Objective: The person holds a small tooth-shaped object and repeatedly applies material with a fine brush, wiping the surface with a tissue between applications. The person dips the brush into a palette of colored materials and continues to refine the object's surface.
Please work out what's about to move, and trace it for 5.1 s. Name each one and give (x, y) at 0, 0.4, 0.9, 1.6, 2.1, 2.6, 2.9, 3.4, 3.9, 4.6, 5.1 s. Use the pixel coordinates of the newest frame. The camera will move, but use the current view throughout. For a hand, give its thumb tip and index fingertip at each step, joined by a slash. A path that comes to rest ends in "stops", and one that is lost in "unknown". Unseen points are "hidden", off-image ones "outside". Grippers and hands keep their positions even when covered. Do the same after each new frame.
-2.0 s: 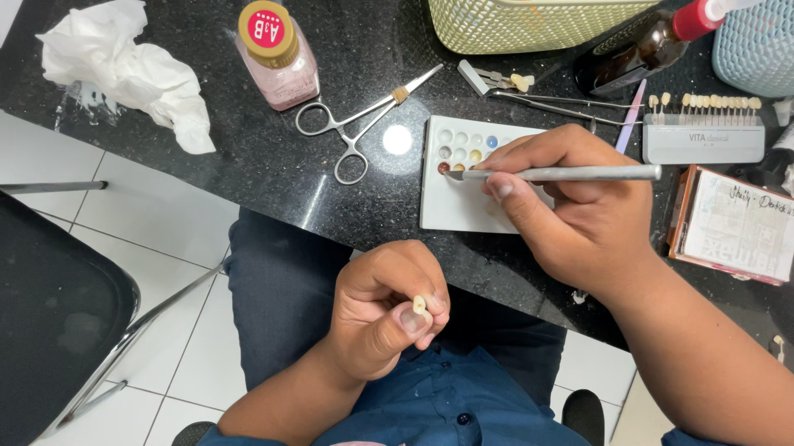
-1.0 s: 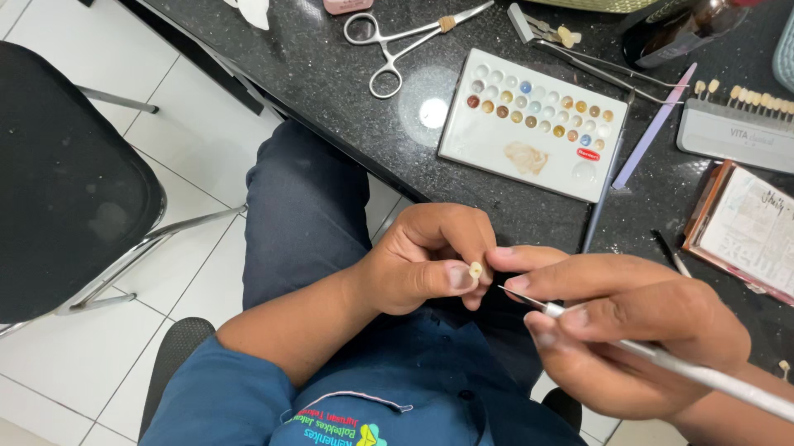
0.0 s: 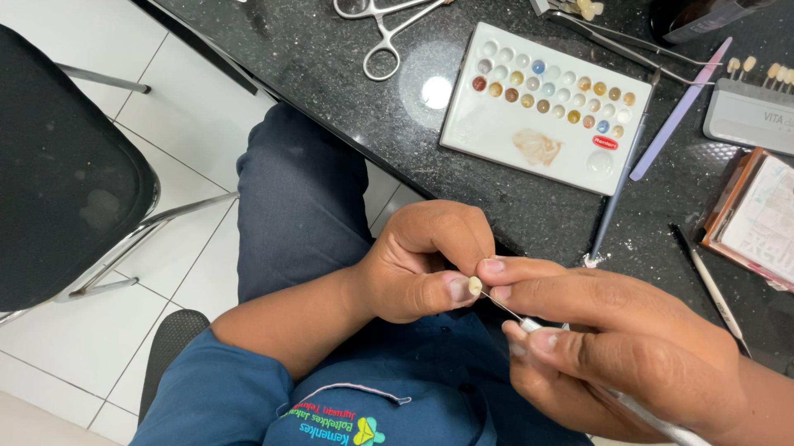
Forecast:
silver metal craft knife with fine tip: (614, 393) (613, 394) (610, 394) (611, 395) (612, 393) (613, 394) (636, 389) (638, 391) (623, 397) (620, 403) (617, 407)
right hand: (507, 352)/(538, 323) (511, 359)/(531, 324) (513, 358)/(529, 322) (511, 355)/(540, 323) (512, 354)/(538, 323) (513, 350)/(540, 323) (519, 343)/(559, 322) (518, 342)/(565, 322) (521, 352)/(553, 325) stops

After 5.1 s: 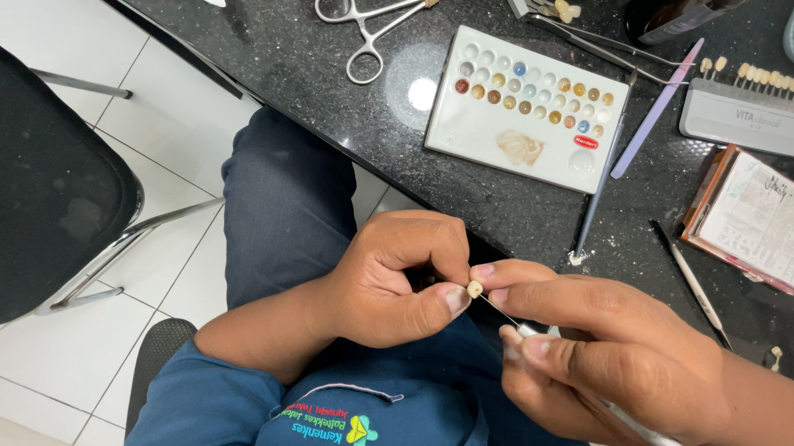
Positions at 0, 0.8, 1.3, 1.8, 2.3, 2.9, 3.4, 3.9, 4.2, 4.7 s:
silver metal craft knife with fine tip: (602, 400) (597, 401) (597, 402) (587, 395) (581, 397) (577, 396) (578, 398) (576, 398) (579, 399) (607, 397)
right hand: (502, 356)/(538, 327) (506, 359)/(533, 331) (506, 361)/(527, 331) (506, 358)/(522, 340) (493, 350)/(525, 343) (508, 354)/(528, 356) (484, 344)/(529, 353) (493, 349)/(524, 356) (489, 350)/(532, 355) (498, 335)/(496, 297)

